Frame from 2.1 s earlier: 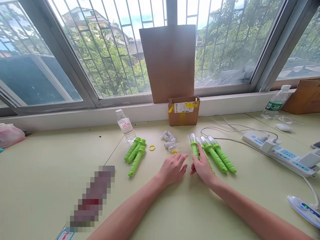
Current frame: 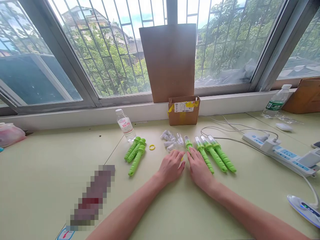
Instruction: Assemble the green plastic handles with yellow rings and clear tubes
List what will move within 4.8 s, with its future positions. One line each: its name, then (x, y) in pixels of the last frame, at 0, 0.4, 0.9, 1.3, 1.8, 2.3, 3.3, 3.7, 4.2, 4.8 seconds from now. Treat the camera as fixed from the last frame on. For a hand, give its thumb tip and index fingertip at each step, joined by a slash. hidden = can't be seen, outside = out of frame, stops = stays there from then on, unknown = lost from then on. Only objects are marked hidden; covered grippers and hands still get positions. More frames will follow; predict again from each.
clear plastic tube: hidden hidden hidden hidden hidden (171, 143) (173, 147) (175, 147) (173, 148) (172, 151)
left hand: (183, 162)/(185, 155) (179, 157)/(180, 151) (177, 157)/(175, 150) (178, 157)/(174, 151) (176, 157)/(176, 154) (175, 157)/(175, 156) (176, 158)/(177, 161) (175, 157)/(178, 159) (176, 155)/(177, 156) (166, 149)/(168, 149)
right hand: (195, 165)/(186, 153) (196, 164)/(190, 154) (191, 161)/(191, 151) (187, 161)/(188, 151) (182, 171)/(177, 159) (184, 168)/(178, 160) (185, 167)/(180, 163) (185, 168)/(180, 164) (185, 168)/(179, 161) (186, 168)/(179, 160)

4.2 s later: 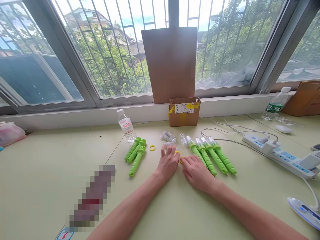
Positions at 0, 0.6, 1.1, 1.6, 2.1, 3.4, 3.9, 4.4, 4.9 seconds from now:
yellow ring: (181, 161) (182, 163) (184, 165) (184, 165) (188, 158) (188, 153) stops
green plastic handle: (137, 161) (137, 161) (135, 163) (140, 154) (155, 150) (172, 153) (174, 155) stops
left hand: (176, 156)/(177, 157) (167, 149)/(169, 150) (151, 149)/(147, 148) (142, 155)/(144, 148) (158, 148)/(163, 139) (175, 154)/(180, 146) (175, 156)/(184, 149) (175, 157)/(184, 150) (177, 158)/(183, 150)
right hand: (186, 169)/(180, 162) (186, 169)/(179, 161) (186, 166)/(185, 170) (188, 166)/(186, 170) (188, 159)/(188, 163) (190, 158)/(186, 155) (192, 158)/(188, 155) stops

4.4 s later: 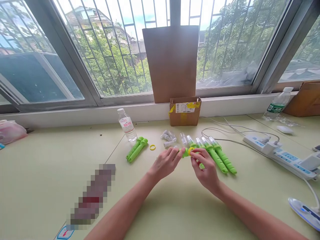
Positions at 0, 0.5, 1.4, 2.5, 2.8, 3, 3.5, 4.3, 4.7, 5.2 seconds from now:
yellow ring: (190, 151) (191, 153) (190, 155) (188, 157) stops
left hand: (176, 156)/(184, 149) (178, 157)/(184, 150) (178, 159)/(183, 152) (183, 162)/(183, 154) stops

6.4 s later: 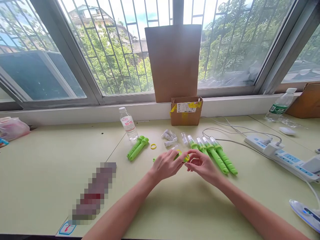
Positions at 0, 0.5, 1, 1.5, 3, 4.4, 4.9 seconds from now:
green plastic handle: (172, 159) (173, 161) (174, 161) (174, 162) (177, 162) (178, 166) (176, 168)
left hand: (182, 162)/(186, 155) (184, 164)/(187, 155) (184, 163)/(187, 153) (185, 162)/(187, 153) (186, 161)/(186, 150) (185, 155)/(188, 151) (185, 154)/(189, 152)
right hand: (186, 163)/(186, 155) (185, 166)/(190, 161) (187, 164)/(191, 163) (187, 163)/(189, 164) (187, 163)/(187, 158) stops

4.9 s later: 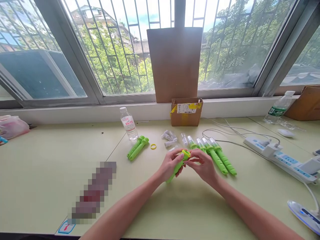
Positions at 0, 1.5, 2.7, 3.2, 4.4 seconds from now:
yellow ring: (186, 153) (187, 154) (192, 149) (191, 151) (195, 150)
green plastic handle: (176, 169) (177, 175) (182, 155) (182, 156) (182, 153)
left hand: (185, 154)/(189, 152) (181, 150)/(188, 160) (185, 159)/(181, 161) (184, 157)/(181, 166) (181, 156)/(178, 155)
right hand: (186, 163)/(188, 158) (187, 164)/(191, 158) (190, 156)/(194, 153) (190, 157)/(194, 155) (192, 155)/(197, 152)

